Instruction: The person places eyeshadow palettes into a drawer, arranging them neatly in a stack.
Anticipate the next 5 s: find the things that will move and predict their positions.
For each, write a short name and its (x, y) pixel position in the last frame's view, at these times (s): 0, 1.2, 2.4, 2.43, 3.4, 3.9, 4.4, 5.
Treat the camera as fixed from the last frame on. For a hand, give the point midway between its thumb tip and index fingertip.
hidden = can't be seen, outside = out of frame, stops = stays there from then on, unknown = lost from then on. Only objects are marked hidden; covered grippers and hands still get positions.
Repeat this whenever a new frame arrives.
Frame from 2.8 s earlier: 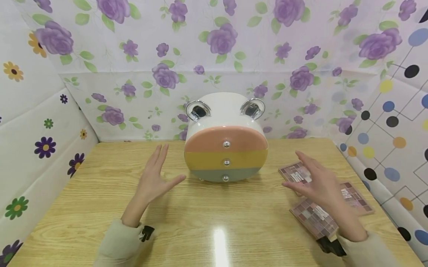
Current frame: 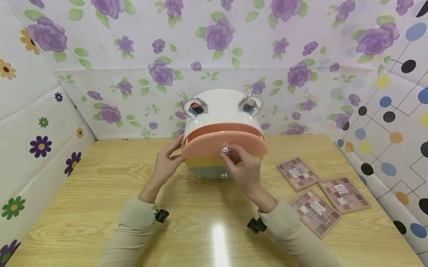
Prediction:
pink drawer with silver knob: (225, 143) (228, 161) (228, 181) stops
pink and mauve eyeshadow palette: (298, 174) (298, 174) (298, 174) (298, 174) (298, 174) (298, 174) (297, 173) (300, 165)
right hand: (221, 150) (224, 172) (227, 192) (227, 192) (291, 173) (298, 177) (298, 180) (305, 169)

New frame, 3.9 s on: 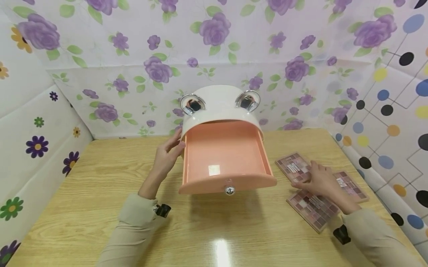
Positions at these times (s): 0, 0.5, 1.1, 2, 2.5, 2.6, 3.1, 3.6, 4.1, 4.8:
pink and mauve eyeshadow palette: (296, 168) (295, 168) (298, 159) (295, 147) (276, 149) (272, 150) (252, 153) (231, 157) (211, 164) (210, 165)
right hand: (296, 172) (297, 175) (303, 164) (304, 153) (288, 156) (283, 155) (264, 155) (244, 159) (226, 164) (264, 149)

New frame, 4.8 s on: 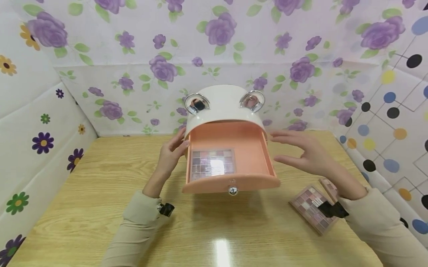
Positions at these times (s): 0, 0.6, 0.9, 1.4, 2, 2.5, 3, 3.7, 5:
rose-toned eyeshadow palette: (332, 189) (332, 189) (332, 189) (332, 189) (347, 191) (345, 190) (341, 187) (346, 181) (333, 166)
right hand: (268, 150) (295, 163) (306, 168) (321, 173) (336, 183) (334, 184) (338, 187) (342, 182) (331, 167)

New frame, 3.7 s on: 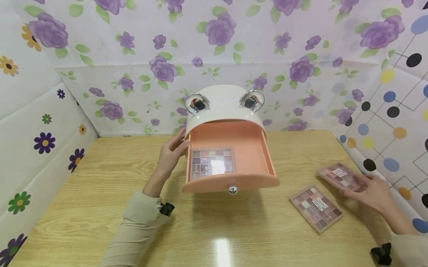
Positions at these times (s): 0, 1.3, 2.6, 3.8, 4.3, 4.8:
rose-toned eyeshadow palette: (343, 179) (327, 160) (292, 157) (263, 155) (255, 157) (253, 157)
right hand: (342, 182) (330, 166) (301, 162) (274, 159) (263, 158) (263, 155)

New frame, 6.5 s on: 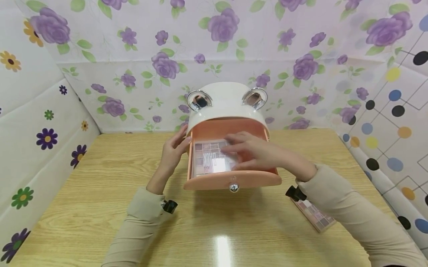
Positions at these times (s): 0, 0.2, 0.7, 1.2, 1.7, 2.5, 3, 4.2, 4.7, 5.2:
right hand: (225, 159) (223, 159) (219, 157) (222, 154) (227, 150) (243, 149) (271, 157) (306, 189) (309, 205) (311, 201)

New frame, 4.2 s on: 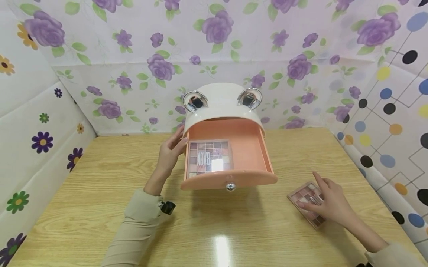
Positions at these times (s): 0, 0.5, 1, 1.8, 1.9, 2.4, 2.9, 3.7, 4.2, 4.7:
brown and pink eyeshadow palette: (312, 204) (313, 204) (309, 200) (310, 182) (311, 180) (308, 168) (300, 156) (258, 144) (236, 141) (219, 148)
right hand: (302, 187) (305, 203) (307, 198) (311, 179) (312, 176) (312, 171) (308, 159) (272, 149) (251, 146) (230, 153)

